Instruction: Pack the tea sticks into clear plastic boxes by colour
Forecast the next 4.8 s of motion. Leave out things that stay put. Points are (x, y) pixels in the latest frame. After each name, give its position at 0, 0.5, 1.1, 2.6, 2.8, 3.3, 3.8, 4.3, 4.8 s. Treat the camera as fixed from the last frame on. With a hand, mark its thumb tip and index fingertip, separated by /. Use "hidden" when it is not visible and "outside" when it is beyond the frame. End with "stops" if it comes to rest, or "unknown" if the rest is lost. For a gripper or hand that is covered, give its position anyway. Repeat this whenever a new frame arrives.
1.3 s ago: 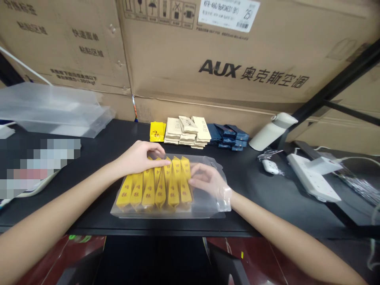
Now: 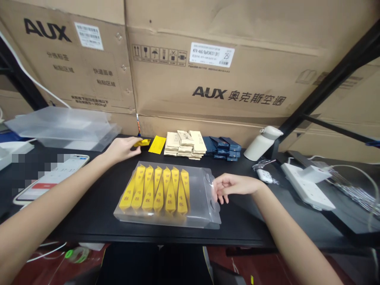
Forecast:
yellow tea packet: (142, 142) (195, 161) (220, 170) (186, 194) (186, 195) (181, 197) (187, 199) stops
yellow tea packet: (157, 145) (157, 145) (157, 145) (157, 145) (157, 145) (157, 145) (157, 144) (149, 141) (196, 176)
left hand: (141, 149)/(144, 142) (182, 171)/(187, 167) (167, 179)/(167, 166) (164, 179)/(164, 166) (164, 179)/(164, 166) (167, 180)/(166, 166) (160, 148)/(158, 142) (151, 146)/(147, 140) (188, 188)/(202, 182)
right hand: (218, 196)/(216, 199) (221, 161)/(209, 157) (220, 164)/(216, 155) (195, 195)/(188, 171) (194, 197)/(187, 170) (185, 198)/(179, 171) (210, 177)/(209, 175) (212, 173)/(209, 170) (209, 176)/(203, 160)

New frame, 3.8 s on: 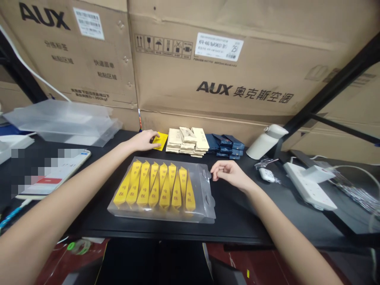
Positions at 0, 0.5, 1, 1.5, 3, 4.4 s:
yellow tea packet: (183, 179) (183, 179) (183, 179) (183, 179) (183, 179) (182, 169)
yellow tea packet: (190, 196) (190, 196) (190, 196) (190, 196) (190, 196) (192, 181)
yellow tea packet: (159, 141) (150, 138) (201, 174) (225, 180) (199, 184) (194, 172)
left hand: (162, 145)/(160, 139) (153, 142)/(149, 137) (191, 186)/(205, 181) (157, 172)/(160, 159) (156, 169)/(154, 163) (162, 169)/(159, 164)
right hand: (213, 175)/(211, 173) (215, 172)/(212, 168) (213, 175)/(206, 158) (225, 169)/(222, 167) (203, 186)/(194, 168) (198, 169)/(197, 170)

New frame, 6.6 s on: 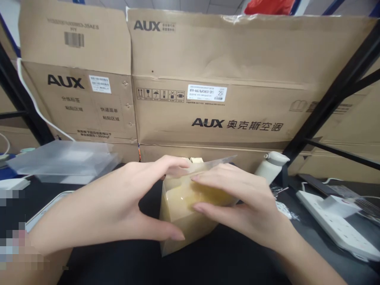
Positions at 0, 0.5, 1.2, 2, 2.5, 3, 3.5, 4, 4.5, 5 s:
clear plastic box: (190, 204) (191, 203) (191, 208) (188, 211) (188, 211) (194, 201) (188, 210) (188, 213) (185, 212) (188, 217)
yellow tea packet: (193, 198) (198, 189) (187, 194) (186, 194) (188, 192) (196, 190) (192, 203) (193, 204) (191, 206) (189, 208)
left hand: (178, 232)/(194, 169) (183, 230)/(199, 170) (188, 196)/(190, 176) (186, 191)/(187, 177) (185, 186)/(182, 176) (191, 214)/(204, 184) (190, 257)/(210, 189) unknown
right hand: (195, 203)/(194, 187) (200, 194)/(207, 182) (203, 190)/(198, 182) (201, 189)/(196, 192) (204, 190)/(196, 194) (222, 169)/(223, 169) (225, 174)/(214, 160) (214, 180)/(211, 165) (215, 186)/(212, 164) (221, 194)/(211, 181)

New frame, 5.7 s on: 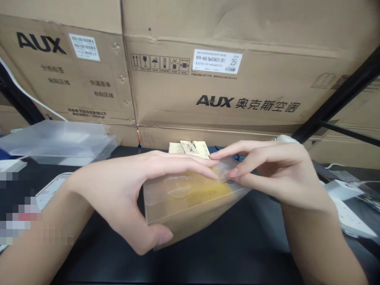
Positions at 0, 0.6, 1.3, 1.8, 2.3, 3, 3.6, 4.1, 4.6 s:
clear plastic box: (191, 201) (189, 191) (135, 143) (146, 135) stops
clear plastic box: (53, 139) (53, 139) (53, 139) (53, 139) (36, 147) (143, 214) (157, 220) (151, 220) (150, 220)
yellow tea packet: (196, 190) (189, 172) (134, 121) (144, 116) stops
left hand: (162, 224)/(222, 182) (166, 184)/(194, 154) (122, 117)/(124, 116) (135, 126)/(138, 109) (108, 143)/(100, 125) (170, 240)/(190, 221) (146, 176)/(149, 161) (143, 183)/(145, 174) (143, 184)/(145, 175)
right hand: (231, 176)/(230, 181) (226, 192)/(206, 152) (217, 170)/(216, 170) (220, 181)/(219, 183) (218, 187)/(216, 190) (217, 189)/(202, 187) (206, 191)/(208, 181) (175, 159)/(172, 155) (171, 147)/(172, 151)

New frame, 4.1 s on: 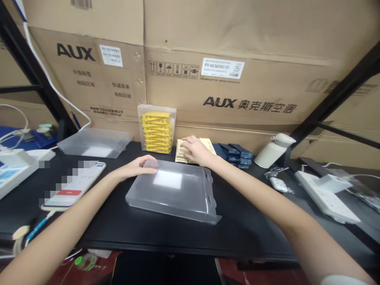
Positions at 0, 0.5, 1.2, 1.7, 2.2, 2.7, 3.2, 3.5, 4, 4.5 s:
clear plastic box: (173, 190) (174, 189) (174, 183) (186, 202) (186, 200) (161, 189) (161, 188) (160, 188) (165, 179) (180, 195)
beige tea packet: (182, 146) (180, 143) (226, 186) (158, 195) (144, 193) (125, 183) (126, 184) (126, 184) (130, 179) (139, 190)
beige tea packet: hidden hidden (182, 151) (182, 151) (182, 151) (182, 151) (181, 150) (179, 151) (232, 171) (171, 200)
left hand: (157, 171)/(158, 165) (158, 171)/(158, 165) (157, 169)/(155, 156) (166, 178)/(166, 162) (166, 176)/(165, 167) (149, 170)/(152, 163) (149, 170)/(151, 163) (149, 169)/(152, 162) (150, 164)/(151, 156) (162, 174)/(162, 162)
right hand: (184, 153)/(181, 149) (181, 141)/(182, 146) (233, 180)/(229, 179) (173, 187)/(170, 188) (150, 186)/(149, 166) (211, 184)/(208, 189) (180, 160)/(182, 159) (182, 157)/(176, 151) (242, 164)/(242, 155) (185, 199)/(178, 189)

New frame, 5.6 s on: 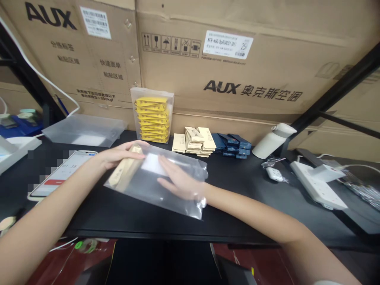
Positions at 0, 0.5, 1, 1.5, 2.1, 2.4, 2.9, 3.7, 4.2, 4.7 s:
clear plastic box: (159, 179) (140, 174) (139, 171) (139, 172) (149, 169) (166, 167) (182, 185) (181, 191) (149, 172) (142, 184)
beige tea packet: (118, 174) (101, 166) (101, 166) (101, 166) (111, 168) (130, 170) (138, 183) (135, 186) (107, 171) (99, 173)
beige tea packet: (127, 173) (111, 167) (111, 167) (111, 168) (121, 169) (139, 169) (148, 173) (144, 178) (116, 168) (107, 172)
beige tea packet: (179, 142) (179, 142) (179, 141) (176, 132) (207, 172) (191, 170) (162, 185) (149, 186) (122, 173) (113, 178)
left hand: (146, 158)/(149, 148) (131, 153)/(135, 146) (131, 152)/(133, 146) (130, 153)/(133, 146) (138, 151)/(140, 142) (151, 152)/(150, 143) (164, 162)/(163, 152) (164, 164)/(163, 154) (137, 151)/(139, 148) (132, 157)/(136, 151)
right hand: (160, 182)/(155, 161) (190, 154)/(183, 156) (186, 149)/(179, 153) (184, 140)/(175, 135) (215, 157)/(215, 155) (208, 166)/(208, 158) (184, 175)/(176, 175) (156, 175)/(149, 152) (184, 170)/(178, 173) (180, 150)/(173, 145)

